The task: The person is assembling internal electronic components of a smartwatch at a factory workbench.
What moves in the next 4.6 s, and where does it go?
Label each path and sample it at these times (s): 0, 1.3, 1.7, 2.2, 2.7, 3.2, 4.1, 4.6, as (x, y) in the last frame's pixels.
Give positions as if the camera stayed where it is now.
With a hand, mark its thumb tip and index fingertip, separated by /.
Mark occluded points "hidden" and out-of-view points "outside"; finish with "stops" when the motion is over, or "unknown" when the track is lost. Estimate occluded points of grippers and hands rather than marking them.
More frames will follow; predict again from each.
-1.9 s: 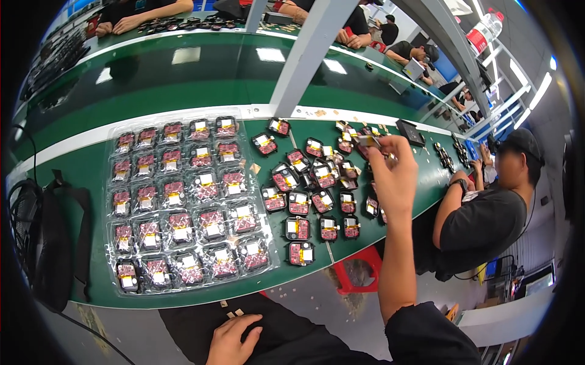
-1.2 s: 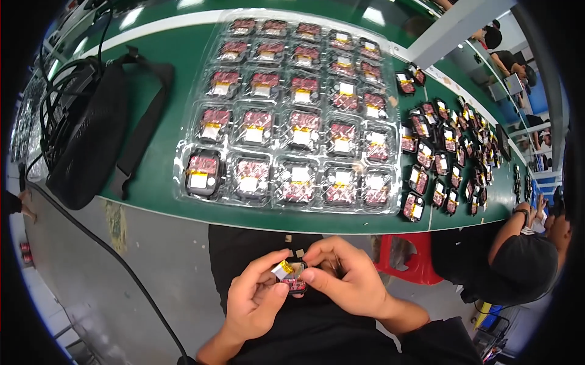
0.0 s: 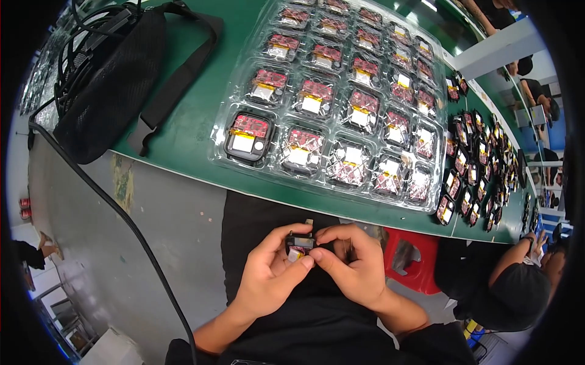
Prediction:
black smartwatch case with red circuit board: (299, 247) (285, 272) (288, 276) (288, 276) (292, 288) (295, 270) (302, 265) (300, 254)
metal tweezers: (346, 252) (314, 261) (313, 269) (316, 268) (320, 288) (331, 271) (331, 266) (348, 254)
left hand: (308, 260)/(309, 229) (297, 276)/(307, 246) (299, 280)/(310, 251) (300, 282)/(313, 253) (302, 295)/(321, 269) (311, 293)/(317, 247) (316, 275)/(313, 230) (315, 271)/(313, 229)
right hand: (312, 255)/(319, 238) (341, 271)/(335, 257) (338, 277)/(334, 265) (340, 276)/(337, 265) (338, 289)/(339, 282) (326, 280)/(326, 264) (308, 274)/(312, 251) (327, 256)/(321, 243)

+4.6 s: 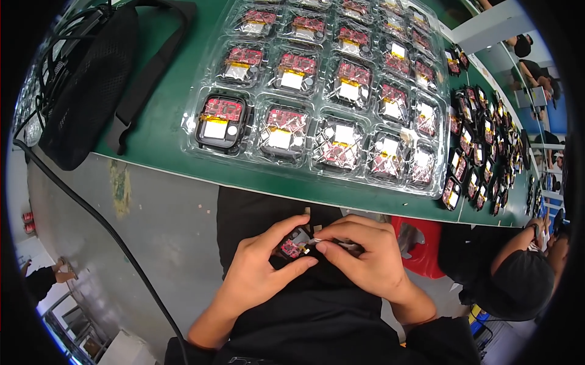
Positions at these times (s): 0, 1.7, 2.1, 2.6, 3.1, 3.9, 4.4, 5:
black smartwatch case with red circuit board: (295, 245) (327, 253) (427, 231) (473, 130) (473, 130) hidden hidden hidden
black smartwatch case with red circuit board: hidden hidden hidden (492, 125) (492, 130) (322, 244) (304, 235) (296, 237)
metal tweezers: (346, 245) (345, 254) (455, 241) (497, 131) (495, 129) (364, 245) (350, 241) (337, 241)
left hand: (312, 263)/(306, 218) (318, 267)/(325, 227) (337, 288)/(343, 236) (338, 280)/(340, 243) (338, 277)/(351, 246) (303, 262)/(319, 226) (306, 246)/(305, 217) (303, 241)/(297, 213)
right hand: (323, 247)/(316, 233) (328, 257)/(326, 242) (427, 228)/(438, 217) (494, 131)/(498, 122) (486, 132)/(490, 134) (330, 253)/(329, 229) (324, 247)/(314, 223) (312, 244)/(307, 223)

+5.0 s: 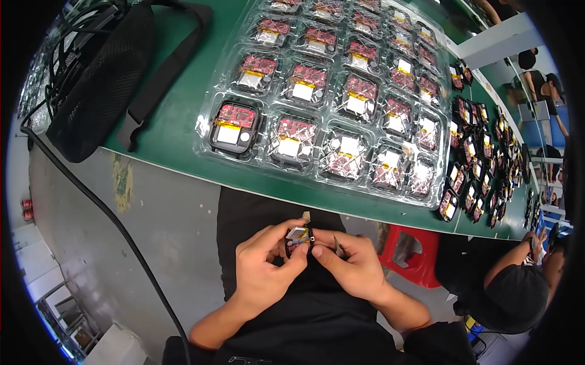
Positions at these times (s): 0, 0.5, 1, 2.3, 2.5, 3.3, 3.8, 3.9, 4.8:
black smartwatch case with red circuit board: (298, 241) (295, 232) (290, 242) (299, 261) (290, 252) (288, 251) (289, 250) (289, 250) hidden
metal tweezers: (337, 246) (336, 242) (307, 240) (313, 252) (307, 250) (306, 244) stops
left hand: (305, 245)/(300, 218) (300, 242)/(305, 217) (296, 252)/(301, 212) (302, 270)/(309, 241) (288, 260)/(302, 231) stops
right hand: (313, 248)/(309, 228) (317, 245)/(312, 218) (332, 253)/(320, 236) (336, 264)/(340, 256) (334, 266)/(333, 258) (333, 254)/(323, 244) (329, 255)/(328, 245) (329, 255)/(327, 244) (332, 253)/(326, 238)

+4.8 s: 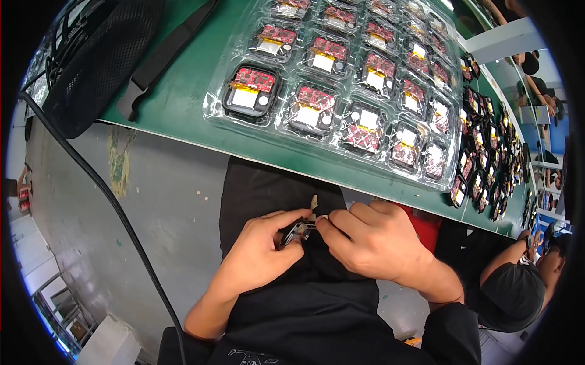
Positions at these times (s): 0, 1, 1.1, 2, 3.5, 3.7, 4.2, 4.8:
black smartwatch case with red circuit board: hidden (295, 234) (295, 234) (295, 242) (300, 228) (303, 228) (296, 226) (305, 224)
metal tweezers: (312, 224) (312, 223) (312, 223) (310, 234) (340, 219) (341, 221) (335, 227) (347, 223)
right hand: (339, 238)/(333, 222) (338, 239)/(329, 222) (339, 239)/(330, 222) (337, 246)/(341, 237) (322, 226)/(320, 211) (321, 226)/(318, 214) (317, 224)/(313, 213) (315, 227)/(320, 218)

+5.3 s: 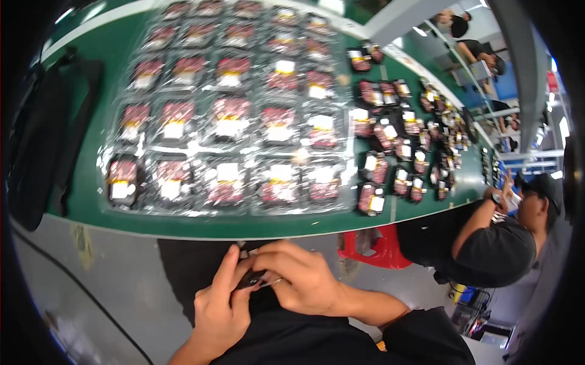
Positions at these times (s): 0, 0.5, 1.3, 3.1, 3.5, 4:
black smartwatch case with red circuit board: (253, 276) (391, 169) hidden hidden hidden hidden
black smartwatch case with red circuit board: hidden hidden (430, 113) (228, 266) (232, 267) (239, 272)
metal tweezers: (269, 283) (429, 191) (450, 134) (276, 284) (279, 267) (272, 268)
left hand: (245, 284)/(233, 245) (271, 297)/(254, 253) (271, 294)/(268, 261) (233, 278)/(233, 253) (240, 279)/(227, 245) (252, 288)/(231, 249)
right hand: (274, 273)/(256, 261) (403, 175)/(410, 163) (416, 136)/(438, 119) (243, 287)/(240, 252) (251, 263)/(245, 251) (248, 262)/(247, 253)

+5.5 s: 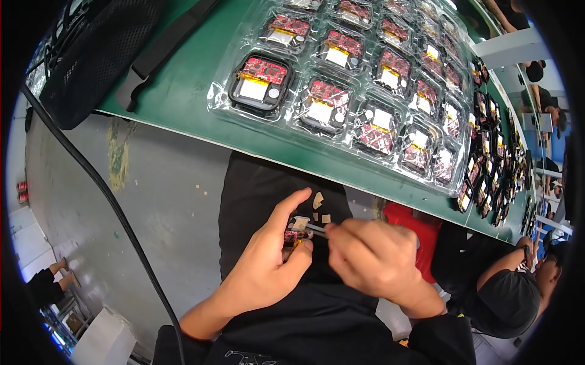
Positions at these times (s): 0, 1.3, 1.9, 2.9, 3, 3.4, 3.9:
black smartwatch case with red circuit board: (297, 232) (298, 232) (296, 233) (303, 240) (305, 241) (303, 237) (306, 236)
left hand: (310, 247)/(305, 195) (309, 246)/(311, 191) (310, 247)/(308, 199) (311, 250)/(319, 204) (313, 252)/(322, 207) (311, 247)/(318, 201) (311, 247)/(321, 202)
right hand: (339, 242)/(337, 228) (338, 237)/(337, 223) (340, 239)/(338, 226) (345, 235)/(344, 225) (346, 237)/(345, 228) (340, 242)/(340, 226) (348, 236)/(346, 222)

